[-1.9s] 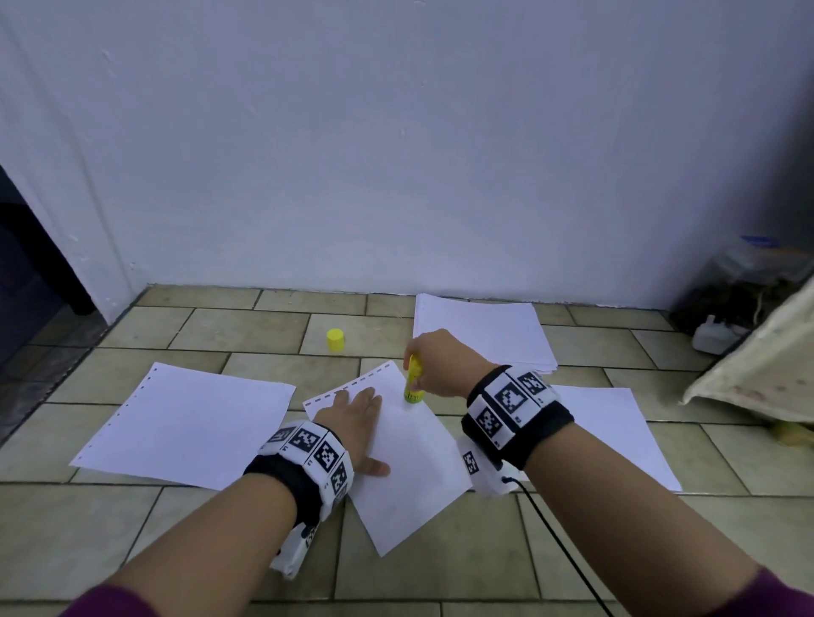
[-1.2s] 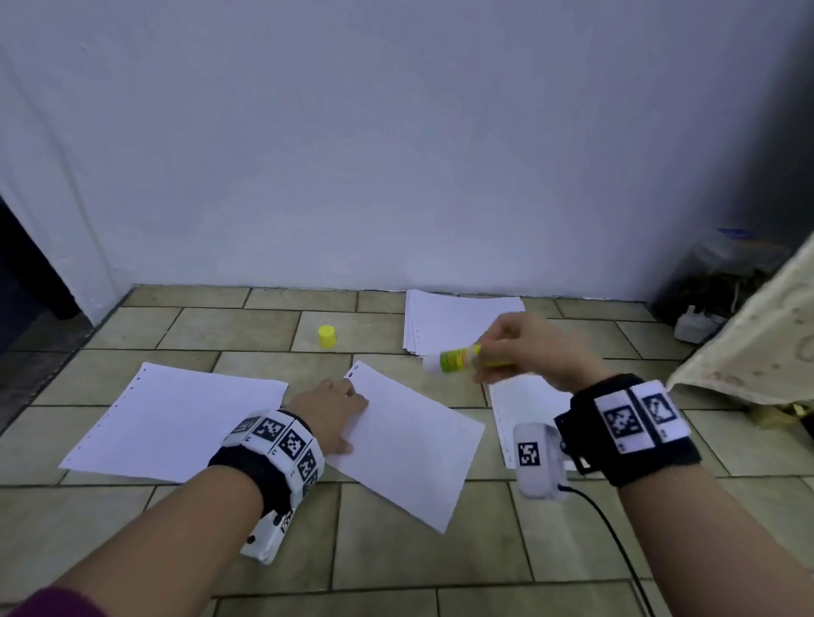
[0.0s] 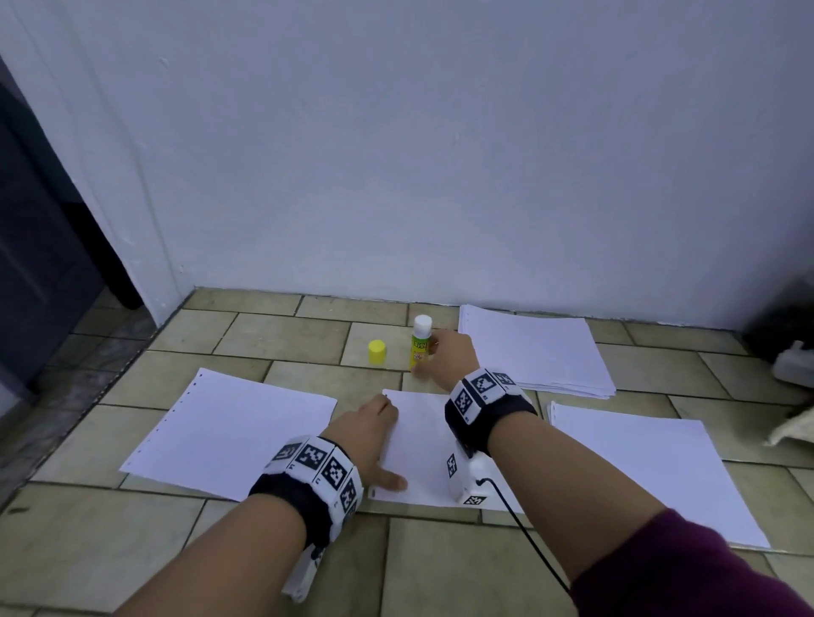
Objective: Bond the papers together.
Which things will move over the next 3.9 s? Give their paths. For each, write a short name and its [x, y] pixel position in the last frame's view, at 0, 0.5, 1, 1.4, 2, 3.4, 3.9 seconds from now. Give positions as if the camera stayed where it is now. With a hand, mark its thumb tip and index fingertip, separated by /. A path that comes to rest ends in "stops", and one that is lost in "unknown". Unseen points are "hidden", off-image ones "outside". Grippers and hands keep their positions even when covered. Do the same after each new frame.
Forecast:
white perforated paper sheet: [430, 448] [469, 480] stops
white perforated paper sheet: [655, 468] [655, 468] [682, 491] [708, 433] [499, 475] stops
left hand: [407, 484]/[395, 416] [405, 487]/[394, 414] [394, 497]/[395, 412] [395, 497]/[395, 415] [406, 499]/[400, 416] [390, 500]/[394, 411] [390, 500]/[395, 413]
right hand: [416, 365]/[425, 346] [564, 454]/[592, 417] [598, 463]/[608, 429] [673, 424]/[676, 426] [449, 439]/[460, 433] [401, 468]/[430, 444] [404, 464]/[432, 440]

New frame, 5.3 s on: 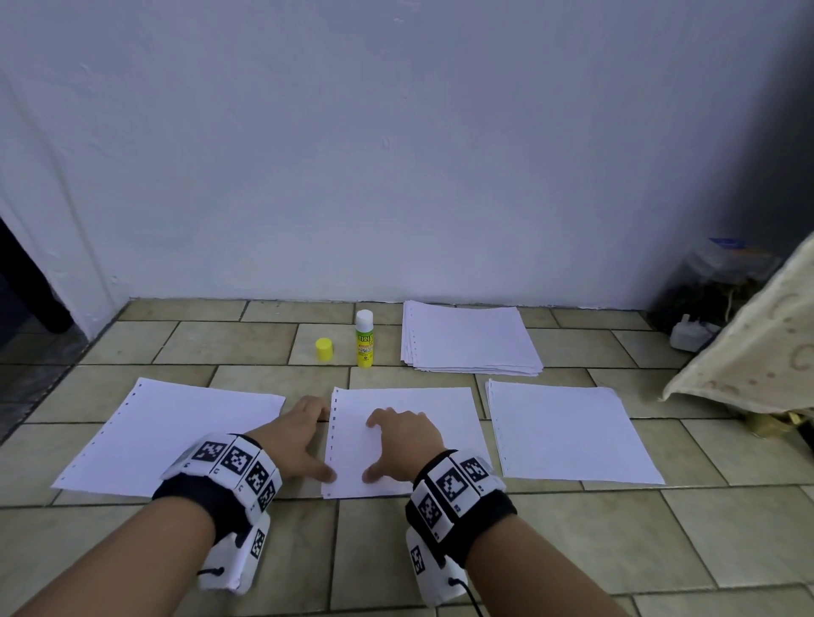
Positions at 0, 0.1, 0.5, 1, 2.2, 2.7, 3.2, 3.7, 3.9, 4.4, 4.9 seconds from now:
white perforated paper sheet: [407, 435] [407, 435] [406, 431] [406, 432] [410, 436] [401, 442] [391, 475] [395, 472] [400, 472] [381, 465] [386, 443]
left hand: [340, 472]/[336, 406] [338, 471]/[337, 404] [333, 485]/[335, 400] [336, 485]/[335, 398] [349, 476]/[338, 390] [340, 492]/[336, 408] [374, 464]/[377, 428] [359, 458]/[351, 395] [360, 455]/[346, 394] [338, 456]/[322, 437] [343, 491]/[330, 398]
right hand: [357, 479]/[370, 423] [351, 488]/[370, 426] [364, 449]/[372, 421] [366, 454]/[373, 426] [364, 452]/[347, 402] [425, 445]/[441, 401] [398, 442]/[408, 416] [364, 456]/[346, 403] [394, 418]/[387, 389] [382, 444]/[386, 422] [360, 458]/[334, 407]

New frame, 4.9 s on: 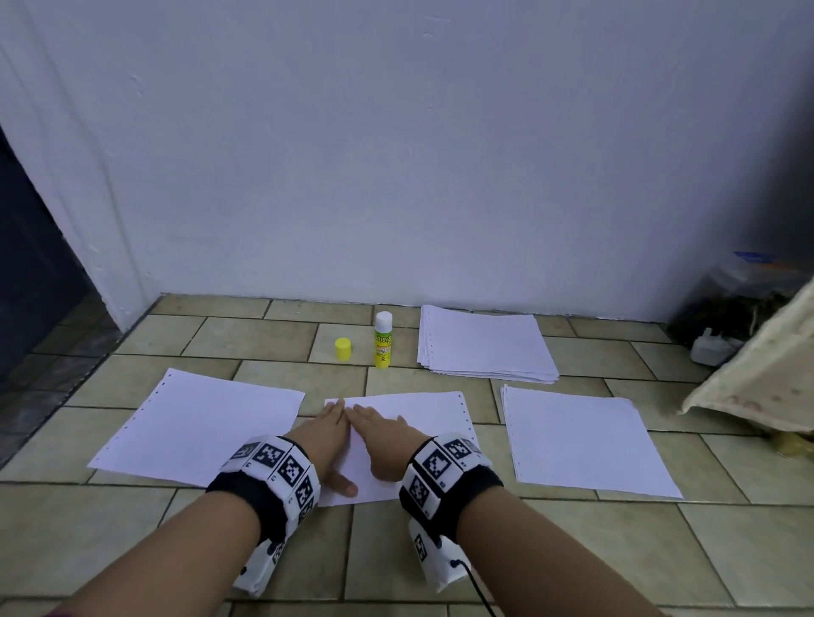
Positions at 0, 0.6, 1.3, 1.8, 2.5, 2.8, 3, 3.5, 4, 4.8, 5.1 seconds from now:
white perforated paper sheet: [401, 443] [398, 450] [396, 474] [391, 463] [412, 451] [414, 451] [414, 449] [415, 441] [446, 415] [474, 339] [477, 339]
left hand: [358, 487]/[347, 396] [355, 487]/[344, 414] [375, 508]/[363, 405] [372, 477]/[348, 421] [367, 493]/[358, 394] [369, 492]/[356, 392] [368, 493]/[357, 393] [379, 492]/[354, 393] [379, 484]/[356, 394] [366, 486]/[357, 396] [365, 489]/[356, 396]
right hand: [375, 455]/[351, 404] [435, 449]/[442, 403] [394, 467]/[385, 406] [398, 492]/[431, 428] [456, 494]/[464, 405] [464, 509]/[474, 397] [461, 506]/[466, 399] [459, 468]/[451, 435] [501, 432]/[489, 405] [500, 353]/[509, 344] [497, 362]/[508, 350]

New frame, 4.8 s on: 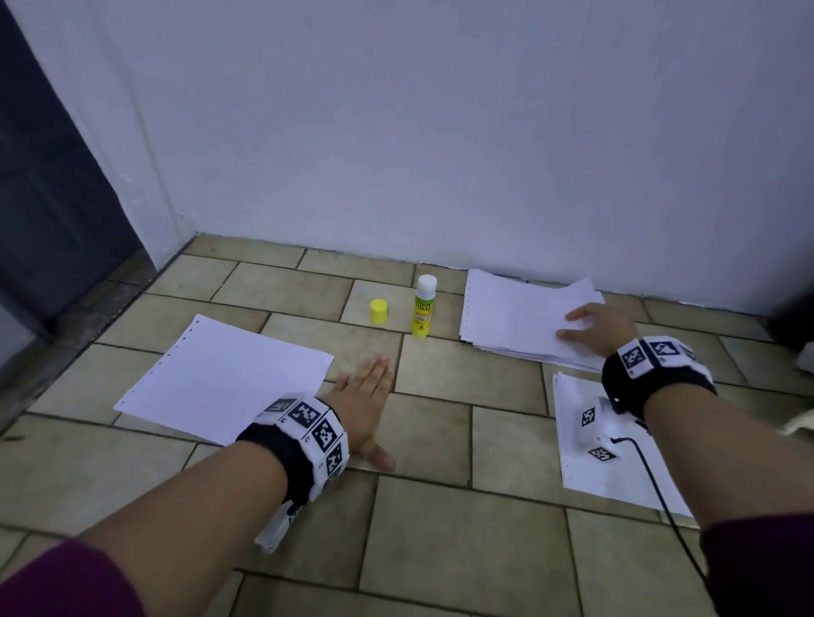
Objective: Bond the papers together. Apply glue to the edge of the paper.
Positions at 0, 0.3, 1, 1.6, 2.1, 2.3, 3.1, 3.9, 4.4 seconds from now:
yellow glue stick: [424, 307] [424, 307] [424, 307] [424, 307] [424, 307] [424, 307] [424, 307] [423, 308] [485, 348]
white perforated paper sheet: [528, 315] [532, 315] [547, 323] stops
white perforated paper sheet: [225, 379] [225, 379] [225, 379] [226, 373] [225, 381] [228, 382] [408, 432] [416, 423] [421, 421]
left hand: [392, 464]/[390, 366] [390, 468]/[389, 366] [394, 460]/[390, 363] [288, 448]/[269, 401] [288, 438]/[276, 356] [285, 419]/[280, 365] [472, 506]/[434, 448] [418, 457]/[436, 399] [431, 461]/[438, 393]
right hand: [556, 333]/[567, 324] [551, 343]/[565, 331] [543, 458]/[574, 402] [575, 444]/[571, 394] [570, 447]/[569, 400] [568, 446]/[569, 398] [575, 438]/[570, 428] [419, 317]/[442, 289] [484, 354]/[489, 336]

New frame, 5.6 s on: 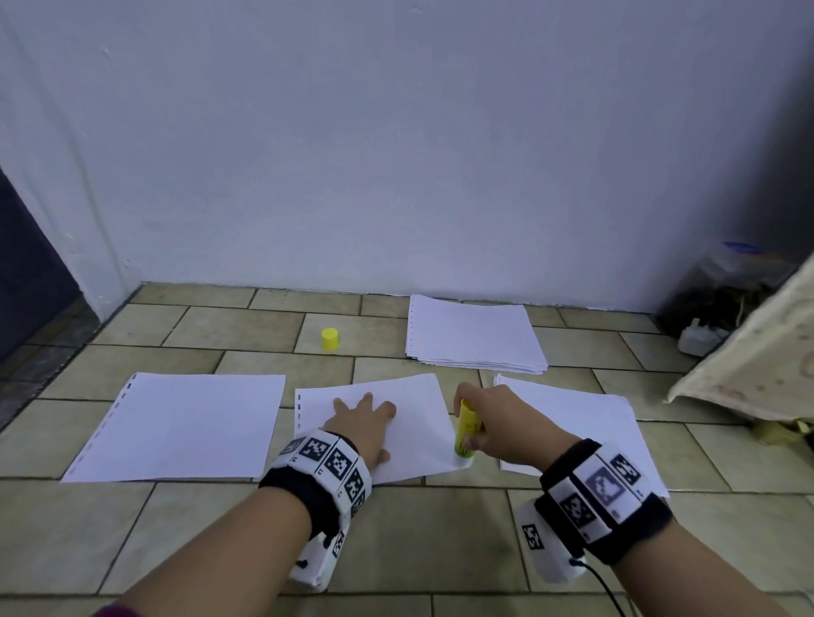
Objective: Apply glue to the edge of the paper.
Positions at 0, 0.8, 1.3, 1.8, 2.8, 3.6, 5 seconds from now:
yellow glue stick: [467, 429] [424, 355] [403, 365] [466, 425] [418, 355] [467, 395] [468, 397]
white perforated paper sheet: [382, 429] [384, 441] [381, 441] [385, 445] [371, 444] [372, 453] [396, 445]
left hand: [382, 453]/[388, 415] [383, 466]/[368, 402] [381, 466]/[368, 402] [385, 464]/[390, 408] [379, 463]/[377, 415] [366, 456]/[372, 411] [376, 454]/[366, 407]
right hand: [466, 437]/[457, 414] [420, 363]/[419, 347] [403, 369]/[399, 354] [466, 426]/[454, 409] [418, 360]/[417, 346] [464, 396]/[459, 382] [468, 403]/[458, 391]

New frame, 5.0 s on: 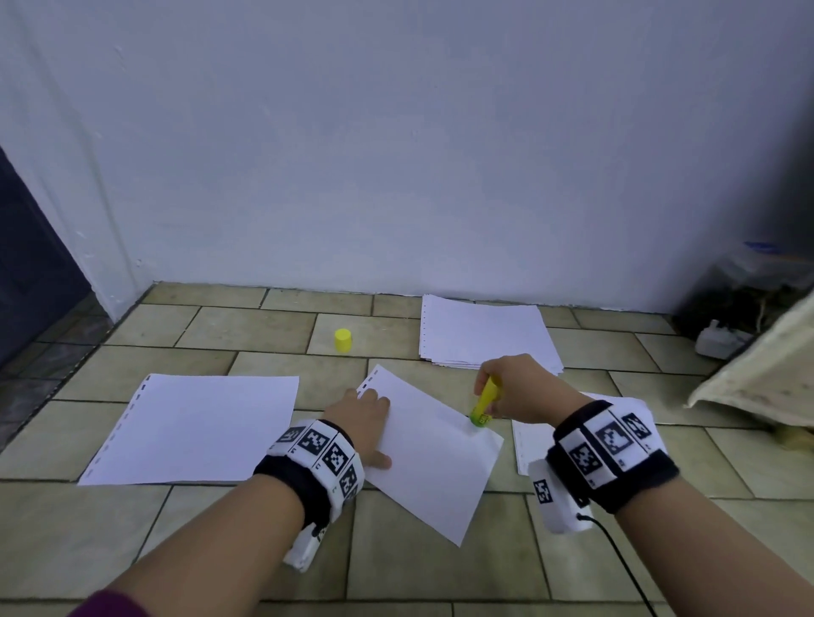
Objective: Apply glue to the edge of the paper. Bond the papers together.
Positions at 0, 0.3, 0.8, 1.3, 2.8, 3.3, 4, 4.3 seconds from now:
yellow glue stick: [486, 401] [505, 390] [410, 335] [392, 339] stops
white perforated paper sheet: [417, 452] [420, 448] [399, 420] [413, 428] stops
white perforated paper sheet: [560, 433] [560, 433] [560, 433] [560, 433] [633, 358] [589, 363] [425, 411] [426, 410]
left hand: [392, 457]/[380, 410] [359, 432]/[381, 399] [377, 454]/[369, 394] [359, 442]/[362, 386] [365, 455]/[364, 399] [368, 465]/[364, 399] stops
right hand: [486, 407]/[476, 395] [504, 396]/[516, 386] [402, 347]/[413, 329] [385, 355]/[405, 329] [622, 364]/[627, 370] [576, 374]/[579, 374] [375, 415]/[392, 402] [376, 414]/[394, 402]

